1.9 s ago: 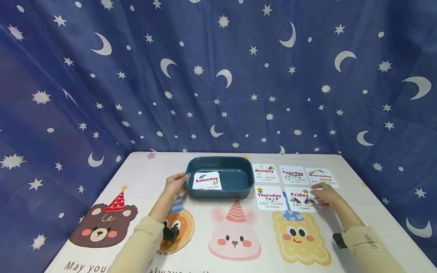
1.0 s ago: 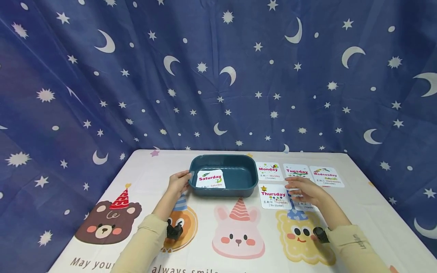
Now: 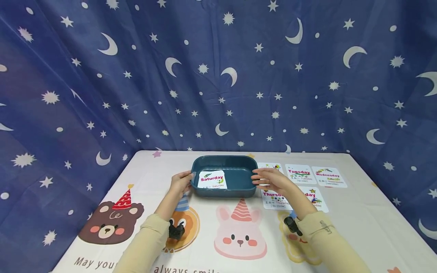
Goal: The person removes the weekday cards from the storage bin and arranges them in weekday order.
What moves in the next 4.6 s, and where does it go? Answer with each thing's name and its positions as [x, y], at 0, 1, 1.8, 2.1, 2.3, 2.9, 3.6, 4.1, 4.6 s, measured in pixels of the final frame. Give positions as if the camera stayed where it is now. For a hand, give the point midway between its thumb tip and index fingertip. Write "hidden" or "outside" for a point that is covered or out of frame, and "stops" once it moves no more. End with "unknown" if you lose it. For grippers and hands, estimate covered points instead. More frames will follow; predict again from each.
Saturday card: [212, 180] [212, 180] [210, 180] [209, 179] [209, 178] [209, 176] [212, 173] [215, 170] [224, 169]
right hand: [254, 172] [231, 172] [225, 176] [220, 176] [217, 177] [215, 177] [220, 173] [223, 169] [233, 169]

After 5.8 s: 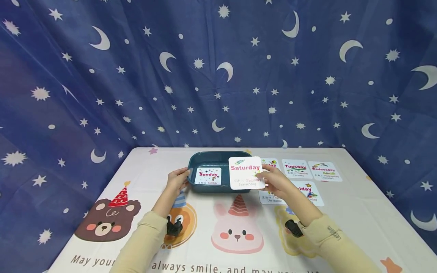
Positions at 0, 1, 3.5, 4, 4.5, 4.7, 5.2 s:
Saturday card: [247, 173] [290, 188] [336, 195] stops
right hand: [255, 171] [298, 183] [346, 194] unknown

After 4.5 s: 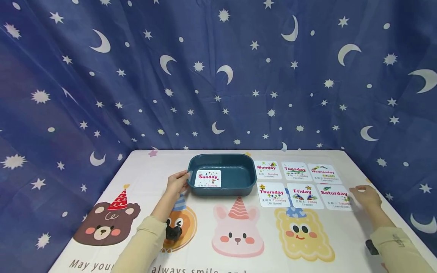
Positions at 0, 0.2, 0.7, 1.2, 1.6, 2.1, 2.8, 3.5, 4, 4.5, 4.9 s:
right hand: [355, 189] [349, 185] [327, 178] [302, 171] [276, 168] [250, 167] [231, 168] [225, 172] [221, 172] [220, 172] [215, 173]

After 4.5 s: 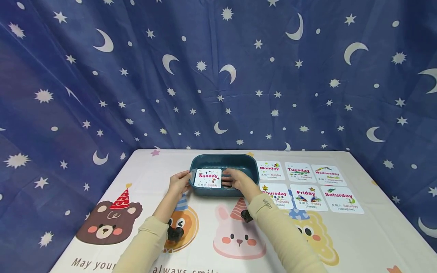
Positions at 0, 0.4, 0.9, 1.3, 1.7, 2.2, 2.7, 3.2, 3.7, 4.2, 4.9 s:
Sunday card: [208, 178] [209, 176] [209, 174] [215, 171] [221, 172] [226, 173] [235, 175] [249, 184] [261, 196] [273, 205] [284, 230]
right hand: [223, 172] [218, 173] [220, 171] [226, 168] [233, 166] [239, 166] [248, 168] [261, 176] [272, 186] [283, 195] [291, 219]

